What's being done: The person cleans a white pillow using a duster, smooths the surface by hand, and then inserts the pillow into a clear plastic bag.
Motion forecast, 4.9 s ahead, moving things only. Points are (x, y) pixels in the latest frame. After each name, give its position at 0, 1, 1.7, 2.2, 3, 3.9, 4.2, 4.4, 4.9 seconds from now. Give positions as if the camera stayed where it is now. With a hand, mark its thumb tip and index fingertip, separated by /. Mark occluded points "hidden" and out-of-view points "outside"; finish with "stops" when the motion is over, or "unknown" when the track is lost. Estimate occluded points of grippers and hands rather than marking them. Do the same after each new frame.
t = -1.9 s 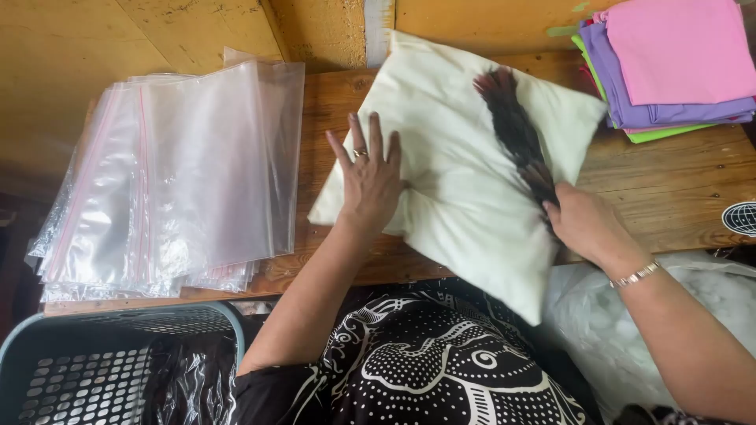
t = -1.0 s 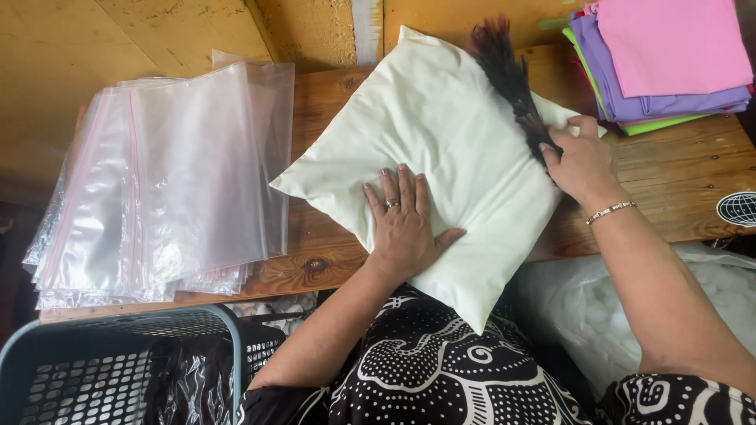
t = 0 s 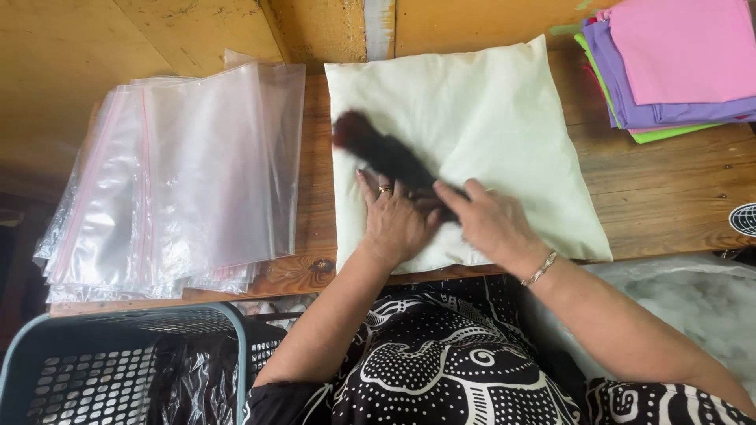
white pillow: (461, 159) (453, 163) (457, 158) (469, 165) (465, 168) (476, 209) (474, 207) (477, 203) (458, 174)
dark feather duster: (392, 159) (508, 86) (567, 105) (384, 185) (425, 97) (498, 117) (503, 110) (436, 125) (587, 117)
left hand: (444, 213)/(436, 204) (451, 211)/(425, 168) (453, 211)/(425, 167) (460, 221)/(453, 198) (458, 225)/(442, 176) (434, 143)/(415, 117) (421, 140)/(392, 115) (469, 205)/(440, 165) (438, 173)/(413, 135)
right hand: (465, 211)/(436, 186) (542, 137)/(533, 115) (583, 163)/(580, 139) (459, 213)/(436, 191) (480, 131)/(462, 117) (534, 173)/(533, 153) (533, 163)/(535, 145) (484, 193)/(475, 166) (606, 148)/(605, 127)

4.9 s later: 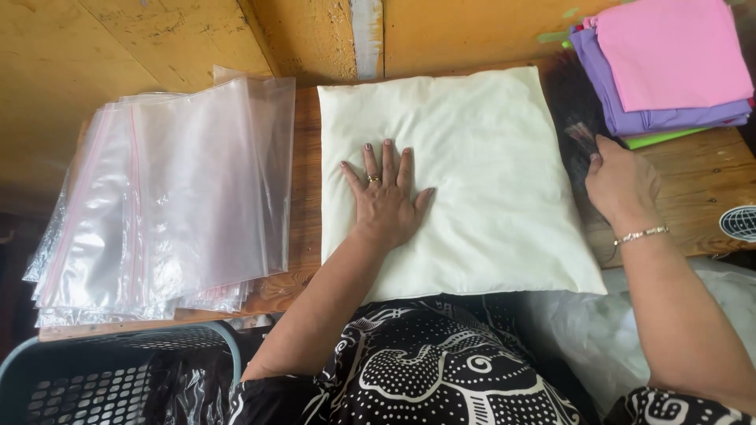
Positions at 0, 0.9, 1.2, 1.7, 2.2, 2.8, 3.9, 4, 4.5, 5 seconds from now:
white pillow: (451, 187) (448, 179) (444, 180) (452, 182) (441, 187) (448, 185) (463, 200) (466, 200) (467, 203) (471, 207)
dark feather duster: (579, 128) (409, 162) (498, 125) (376, 210) (509, 110) (518, 117) (427, 191) (430, 188) (485, 125) (529, 101)
left hand: (431, 187)/(406, 148) (446, 216)/(392, 167) (451, 234)/(409, 184) (418, 252)/(360, 188) (426, 234)/(381, 181) (467, 252)/(406, 187) (459, 269)/(418, 236) (474, 255)/(431, 200) (464, 269)/(441, 197) (398, 187)/(349, 159)
right hand: (598, 159)/(597, 137) (462, 236)/(459, 204) (531, 188)/(529, 159) (431, 267)/(413, 246) (527, 168)/(528, 140) (542, 170)/(548, 150) (492, 243)/(481, 224) (494, 242)/(478, 223) (517, 185)/(524, 178) (545, 137)/(555, 126)

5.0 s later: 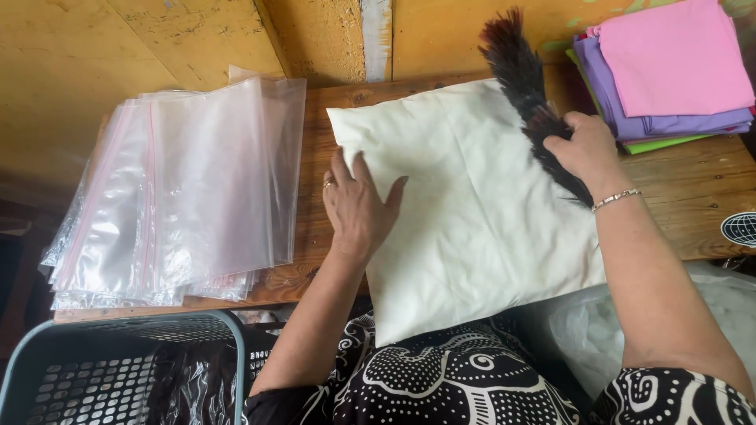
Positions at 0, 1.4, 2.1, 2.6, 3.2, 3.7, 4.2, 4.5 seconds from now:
white pillow: (475, 207) (469, 200) (460, 174) (464, 168) (462, 174) (449, 189) (444, 209) (446, 208)
dark feather duster: (534, 106) (535, 133) (474, 110) (409, 175) (440, 150) (582, 127) (591, 149) (591, 149)
left hand: (404, 184)/(358, 156) (451, 205)/(414, 174) (456, 225)/(438, 182) (445, 222)/(399, 158) (458, 224)/(420, 163) (437, 255)/(411, 199) (457, 151)/(441, 125) (401, 154)/(384, 128)
right hand: (549, 141)/(559, 131) (556, 163)/(569, 174) (503, 157)/(497, 145) (436, 232)/(435, 218) (479, 214)/(468, 185) (585, 162)/(595, 157) (458, 161)/(452, 124) (495, 148)/(518, 124)

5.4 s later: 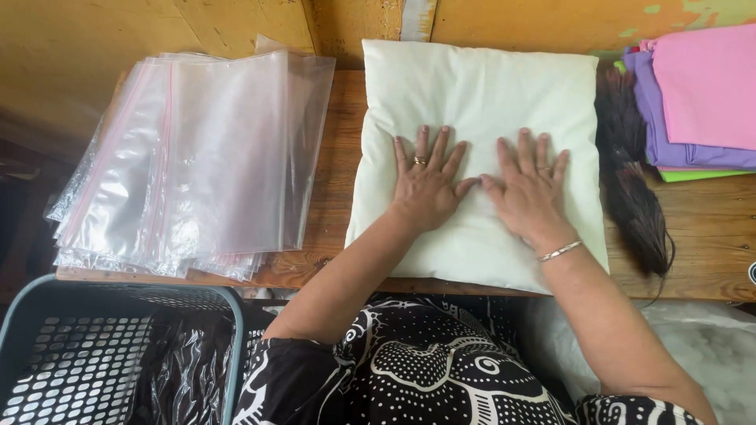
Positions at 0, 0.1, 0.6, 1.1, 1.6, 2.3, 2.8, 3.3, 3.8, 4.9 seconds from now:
clear plastic bag: (239, 155) (239, 155) (239, 155) (239, 155) (239, 155) (246, 152) (295, 115) (359, 127) (369, 144) (392, 158)
left hand: (472, 174)/(460, 142) (441, 165)/(425, 133) (453, 208)/(442, 171) (473, 227)/(460, 186) (328, 166)/(324, 168) (245, 186)/(236, 187) (311, 185)/(301, 171) (347, 172)/(308, 144) (422, 196)/(415, 195) (435, 187)/(439, 153)
right hand: (491, 175)/(508, 139) (533, 164)/(559, 136) (507, 210)/(530, 168) (481, 238)/(497, 190) (489, 204)/(495, 169) (355, 196)/(349, 170) (299, 133)/(314, 142) (374, 162)/(379, 147) (431, 137)/(432, 145) (444, 178)/(446, 176)

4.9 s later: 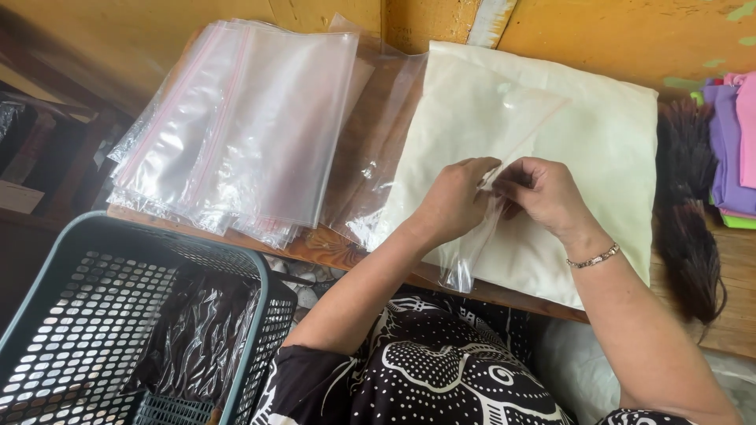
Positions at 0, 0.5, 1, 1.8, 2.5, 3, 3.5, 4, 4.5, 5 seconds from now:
white pillow: (529, 175) (529, 175) (532, 180) (542, 185) (666, 228) (635, 235) (606, 196) (601, 187) (575, 208) (548, 207)
clear plastic bag: (443, 159) (438, 149) (441, 146) (423, 142) (428, 155) (439, 155) (438, 140) (439, 137) (432, 140) (422, 139)
left hand: (484, 195)/(495, 162) (471, 179)/(464, 181) (500, 203)/(476, 151) (510, 199)/(483, 148) (504, 195)/(500, 177) (473, 205)/(510, 146) (487, 224)/(554, 157) (505, 260)/(546, 180) (559, 167)/(534, 105) (608, 176)/(587, 122)
right hand: (493, 188)/(496, 187) (559, 106)/(564, 90) (524, 132)/(552, 118) (541, 218)/(560, 176) (749, 205)/(723, 155) (692, 215)/(657, 213) (647, 188)/(636, 137) (624, 180)/(646, 141) (589, 216)/(571, 186) (578, 169)/(621, 128)

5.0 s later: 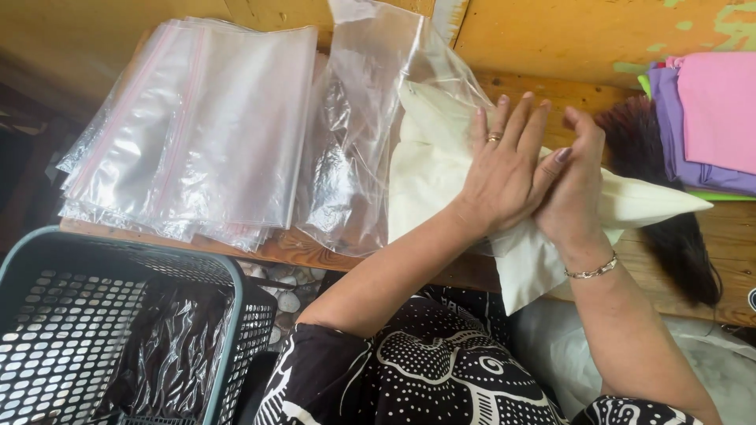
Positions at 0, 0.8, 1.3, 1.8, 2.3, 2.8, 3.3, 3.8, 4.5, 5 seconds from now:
white pillow: (514, 189) (546, 224) (533, 221) (545, 246) (508, 201) (491, 176) (508, 185) (457, 144) (511, 204) (504, 195)
clear plastic bag: (390, 130) (447, 108) (456, 119) (452, 159) (439, 147) (436, 139) (441, 138) (427, 123) (452, 172) (452, 162)
left hand: (567, 155)/(545, 105) (539, 178)/(530, 123) (550, 169)/(542, 103) (595, 226)/(576, 160) (562, 214)/(556, 139) (561, 184)/(540, 131) (510, 170)/(510, 121) (536, 173)/(530, 107) (566, 181)/(558, 127) (582, 207)/(574, 153)
right hand: (541, 151)/(577, 108) (527, 210)/(578, 151) (505, 303)/(569, 207) (594, 312)/(607, 276) (529, 262)/(539, 229) (527, 225)/(538, 193) (584, 277)/(629, 182) (506, 227)/(518, 209) (620, 260)/(573, 242) (603, 240)/(577, 207)

